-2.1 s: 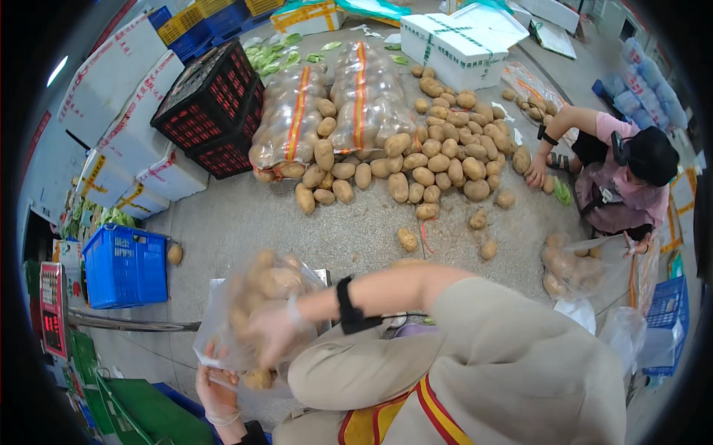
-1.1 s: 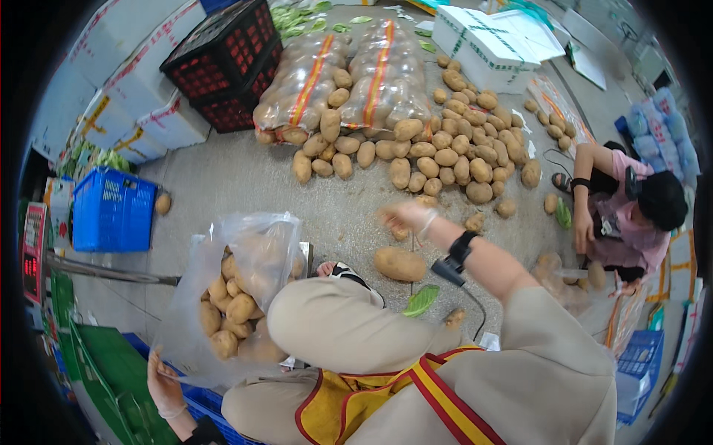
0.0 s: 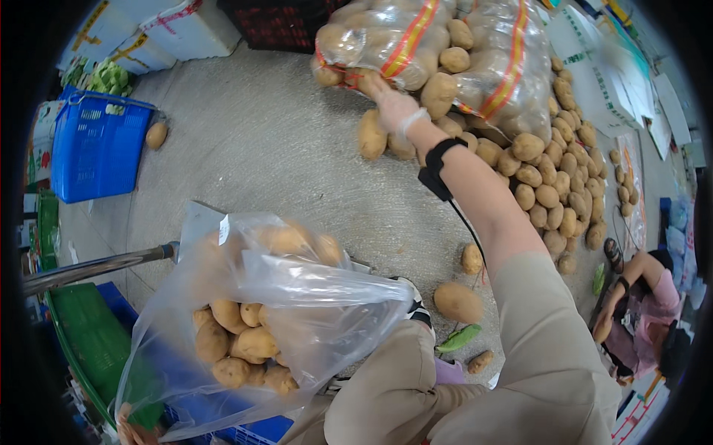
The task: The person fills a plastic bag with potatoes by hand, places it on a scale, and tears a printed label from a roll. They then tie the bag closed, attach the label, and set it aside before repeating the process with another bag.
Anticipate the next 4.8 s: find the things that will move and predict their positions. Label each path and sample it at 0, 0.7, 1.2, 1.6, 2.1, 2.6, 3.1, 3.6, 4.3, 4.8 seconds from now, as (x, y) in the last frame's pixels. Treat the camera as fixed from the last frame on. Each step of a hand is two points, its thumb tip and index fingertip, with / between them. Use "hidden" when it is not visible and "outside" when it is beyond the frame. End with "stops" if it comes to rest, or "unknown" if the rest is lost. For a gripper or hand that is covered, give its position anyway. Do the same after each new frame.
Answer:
clear plastic bag of potatoes: (262, 317) (259, 316) (266, 312) (243, 292) stops
left hand: (122, 426)/(133, 419) (137, 438)/(140, 424) (164, 423)/(168, 405) outside outside outside outside outside/(188, 427) (263, 330)/(256, 305) (367, 298)/(353, 272)
right hand: (383, 109)/(373, 82) (389, 87)/(393, 91) (405, 91)/(403, 71) (509, 150)/(513, 147) (436, 176)/(441, 169) (319, 236)/(323, 223) (400, 184)/(401, 170) (542, 331)/(540, 328) (470, 358)/(467, 350) (503, 382)/(500, 380)

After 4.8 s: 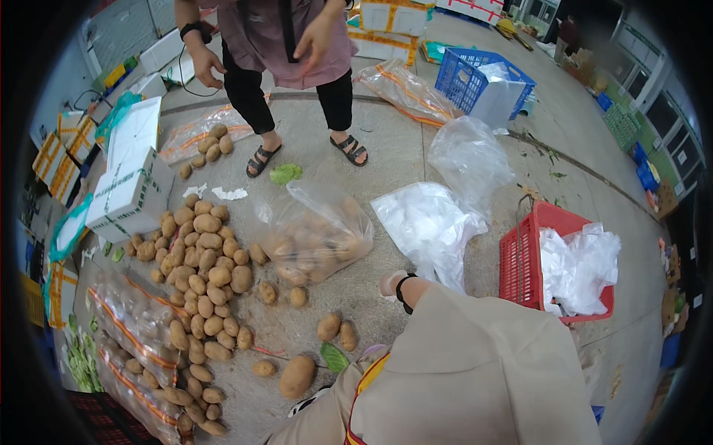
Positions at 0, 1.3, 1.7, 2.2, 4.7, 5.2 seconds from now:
right hand: (387, 292)/(390, 291) (362, 301)/(365, 294) (364, 296)/(366, 294) (365, 304)/(367, 302) outside (50, 210)/(53, 224)

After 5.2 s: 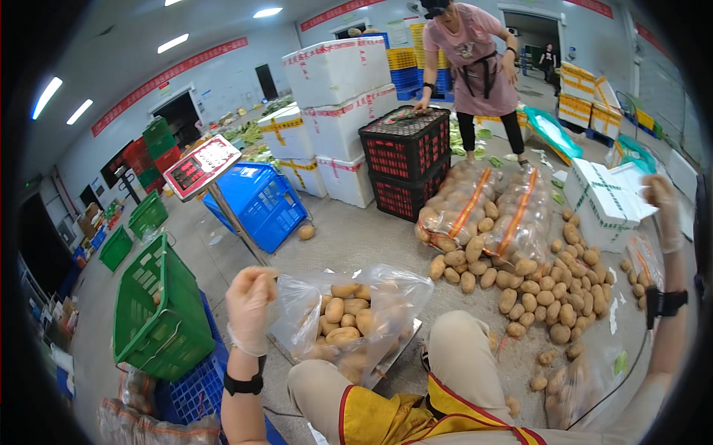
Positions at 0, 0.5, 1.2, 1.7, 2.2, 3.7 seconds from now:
clear plastic bag of potatoes: (348, 320) (348, 320) (348, 320) (348, 320) (348, 320) (384, 289)
left hand: (263, 277)/(269, 277) (383, 265)/(383, 260) (375, 291)/(373, 276) (395, 336)/(402, 317) (367, 312)/(363, 282) (279, 297)/(282, 305)
right hand: (654, 183)/(646, 184) (396, 292)/(389, 292) (378, 314)/(374, 303) (386, 334)/(368, 288) (401, 299)/(389, 275) (474, 326)/(483, 316)

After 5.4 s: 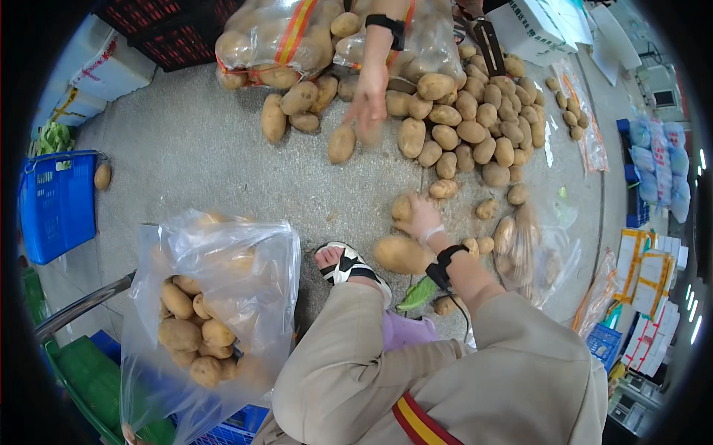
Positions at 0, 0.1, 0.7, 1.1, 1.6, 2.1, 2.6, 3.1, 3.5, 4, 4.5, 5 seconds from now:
clear plastic bag of potatoes: (214, 317) (213, 319) (205, 310) (199, 316) (197, 327) (205, 341) (198, 348) (185, 358) (174, 335) (183, 322) (184, 326) (188, 326)
small oval potato: (403, 208) (406, 206) hidden hidden hidden (376, 156) stops
left hand: outside/(131, 430) outside/(133, 432) outside/(137, 435) outside/(142, 435) outside/(156, 444) outside/(160, 432) outside/(151, 424) outside/(157, 433) (133, 426)/(147, 410) (146, 436)/(152, 420) (138, 438)/(148, 424) (163, 441)/(167, 421)
right hand: (398, 219)/(410, 191) (399, 217)/(412, 193) (367, 168)/(369, 164) (323, 141)/(314, 115) (338, 149)/(339, 146) (565, 156)/(565, 157) (560, 111)/(564, 113) (233, 105)/(251, 82) (319, 137)/(327, 132) (294, 96)/(287, 76) (308, 195)/(304, 189) (310, 227)/(313, 218)

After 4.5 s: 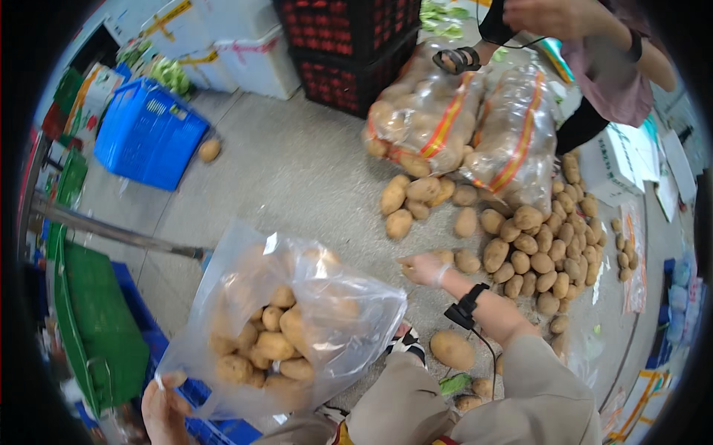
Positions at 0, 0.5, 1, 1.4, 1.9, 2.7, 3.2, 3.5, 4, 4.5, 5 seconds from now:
clear plastic bag of potatoes: (278, 328) (282, 330) (280, 327) (280, 325) (282, 324) (285, 322) (283, 322) (284, 320) (291, 317) (294, 330) (286, 355)
very large long potato: hidden hidden hidden hidden (407, 162) (407, 162) (400, 164) (397, 167) (412, 191) (474, 262) (444, 293)
left hand: (159, 388)/(178, 382) (193, 406)/(201, 391) (184, 399)/(194, 387) (183, 398)/(194, 385) (182, 396)/(194, 383) (172, 402)/(179, 391) (166, 402)/(179, 397) (171, 398)/(183, 393) (171, 388)/(183, 384) (177, 390)/(187, 378) (185, 415)/(194, 403)
right hand: (405, 272)/(402, 266) (394, 298)/(397, 292) (389, 312)/(391, 303) (383, 312)/(388, 306) (387, 317)/(389, 308) (411, 190)/(414, 180) (410, 162)/(417, 165) (396, 171)/(415, 166) (425, 187)/(417, 193) (465, 287)/(442, 281) (457, 331)/(471, 271)

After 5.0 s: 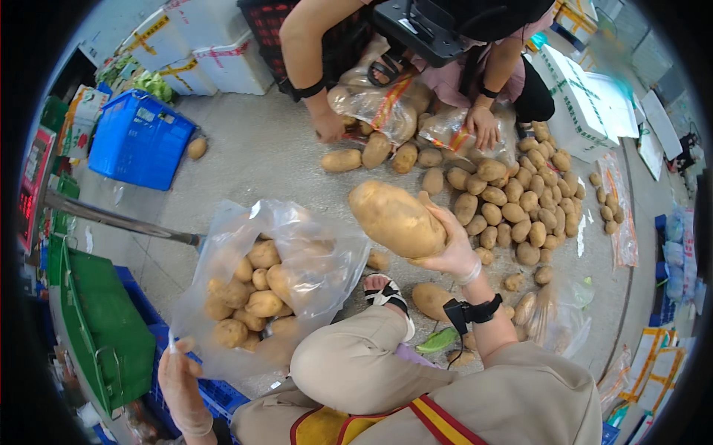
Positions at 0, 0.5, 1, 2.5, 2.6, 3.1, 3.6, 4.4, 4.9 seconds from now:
clear plastic bag of potatoes: (265, 289) (240, 312) (229, 307) (232, 296) (234, 291) (213, 310) (247, 307) (257, 289) (265, 275)
very large long potato: (397, 220) (255, 291) (260, 305) (298, 259) (300, 258) (279, 301) (248, 290) stops
left hand: (176, 350)/(186, 342) (142, 331)/(153, 313) (140, 332)/(153, 316) (245, 307)/(236, 280) (274, 303)/(265, 276) (137, 327)/(149, 308) (176, 332)/(179, 312) (195, 347)/(193, 329) (173, 336)/(178, 329)
right hand: (418, 260)/(424, 204) (281, 291)/(267, 268) (295, 287)/(271, 267) (320, 222)/(277, 221) (320, 225)/(279, 217) (268, 268)/(267, 259) (285, 287)/(281, 282) (495, 189)/(499, 194) (390, 183)/(388, 177)

